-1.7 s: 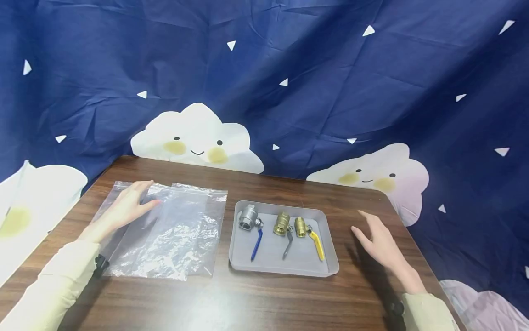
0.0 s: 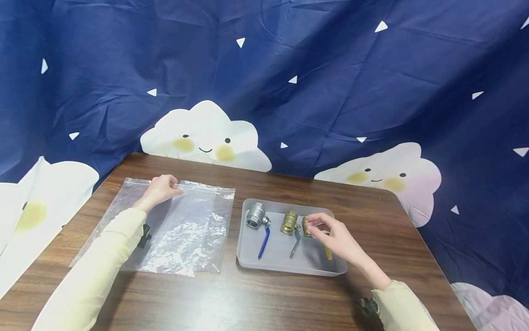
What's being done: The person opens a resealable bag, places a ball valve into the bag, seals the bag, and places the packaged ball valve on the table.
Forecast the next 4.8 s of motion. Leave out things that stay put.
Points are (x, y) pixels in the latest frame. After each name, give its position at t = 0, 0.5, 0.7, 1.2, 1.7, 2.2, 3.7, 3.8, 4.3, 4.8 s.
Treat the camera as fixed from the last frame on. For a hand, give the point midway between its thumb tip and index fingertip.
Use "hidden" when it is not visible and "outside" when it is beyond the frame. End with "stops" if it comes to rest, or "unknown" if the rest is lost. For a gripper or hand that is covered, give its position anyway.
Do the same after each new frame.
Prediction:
clear resealable plastic bag: (201, 226) (201, 226) (201, 226) (201, 226) (200, 227) (199, 225) (217, 230) (220, 232) (237, 248) (253, 260)
left hand: (186, 187) (188, 189) (188, 190) (186, 190) (186, 186) (188, 181) (196, 176) (198, 178) (216, 192) (233, 203)
right hand: (312, 225) (287, 222) (277, 222) (255, 223) (240, 226) (238, 222) (257, 230) (260, 232) (281, 251) (297, 260)

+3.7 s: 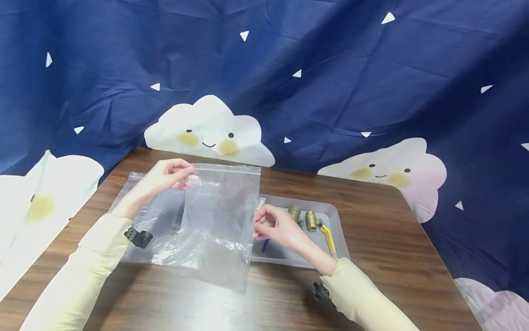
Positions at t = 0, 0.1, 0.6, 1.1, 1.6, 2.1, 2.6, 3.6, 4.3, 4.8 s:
clear resealable plastic bag: (221, 224) (224, 226) (240, 243) (256, 254) (264, 263) (264, 266) (266, 269) (260, 267) (263, 272) (262, 275)
left hand: (199, 171) (202, 173) (220, 187) (237, 198) (244, 207) (246, 212) (249, 215) (251, 217) (273, 223) (282, 226)
right hand: (261, 225) (264, 227) (285, 246) (300, 255) (309, 251) (313, 241) (316, 223) (305, 232) (299, 229) (297, 229)

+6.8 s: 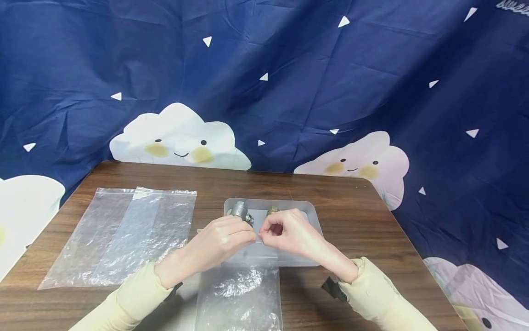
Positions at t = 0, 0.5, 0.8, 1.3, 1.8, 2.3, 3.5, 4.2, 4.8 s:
clear resealable plastic bag: (240, 283) (237, 283) (242, 282) (250, 282) (252, 282) (254, 281) (257, 279) (259, 274) (259, 275)
left hand: (262, 241) (254, 235) (257, 237) (258, 236) (250, 230) (252, 231) (244, 229) (242, 227) (246, 231)
right hand: (270, 235) (272, 233) (263, 234) (266, 230) (269, 227) (262, 230) (269, 226) (263, 225) (265, 224)

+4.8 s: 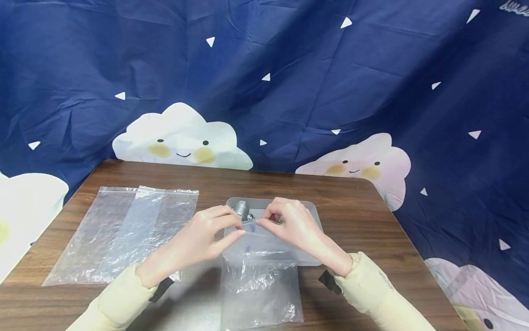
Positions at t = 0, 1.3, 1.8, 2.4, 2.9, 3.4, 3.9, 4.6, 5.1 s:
clear resealable plastic bag: (261, 274) (251, 271) stops
right hand: (267, 223) (277, 238) (281, 236) (303, 207) (308, 213) (307, 220) (307, 221) (305, 224) (306, 225)

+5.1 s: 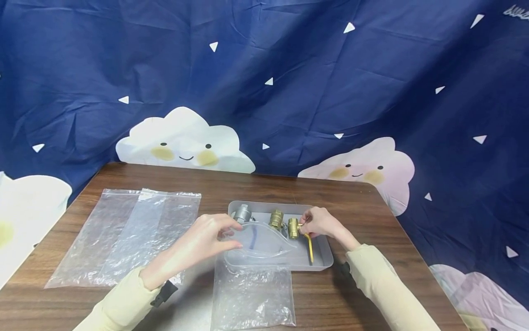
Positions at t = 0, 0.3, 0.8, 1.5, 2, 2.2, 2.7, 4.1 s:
brass ball valve with yellow handle: (299, 231) (301, 230) (299, 220) (295, 203) (285, 201) (277, 210) (262, 230) (261, 255)
right hand: (308, 229) (310, 229) (308, 219) (306, 203) (296, 203) (289, 211) (272, 231) (271, 253)

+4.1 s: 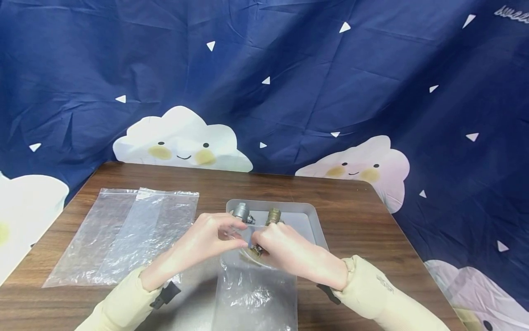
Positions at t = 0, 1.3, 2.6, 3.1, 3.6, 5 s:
clear resealable plastic bag: (258, 282) (247, 284) (252, 275) (253, 259) (254, 248) (256, 243)
brass ball valve with yellow handle: (259, 252) (251, 274) (251, 276) (251, 273) (249, 278) (253, 276)
left hand: (252, 236) (247, 240) (234, 227) (228, 219) (227, 206) (239, 205)
right hand: (268, 250) (263, 258) (300, 237) (304, 225) (311, 211) (304, 210)

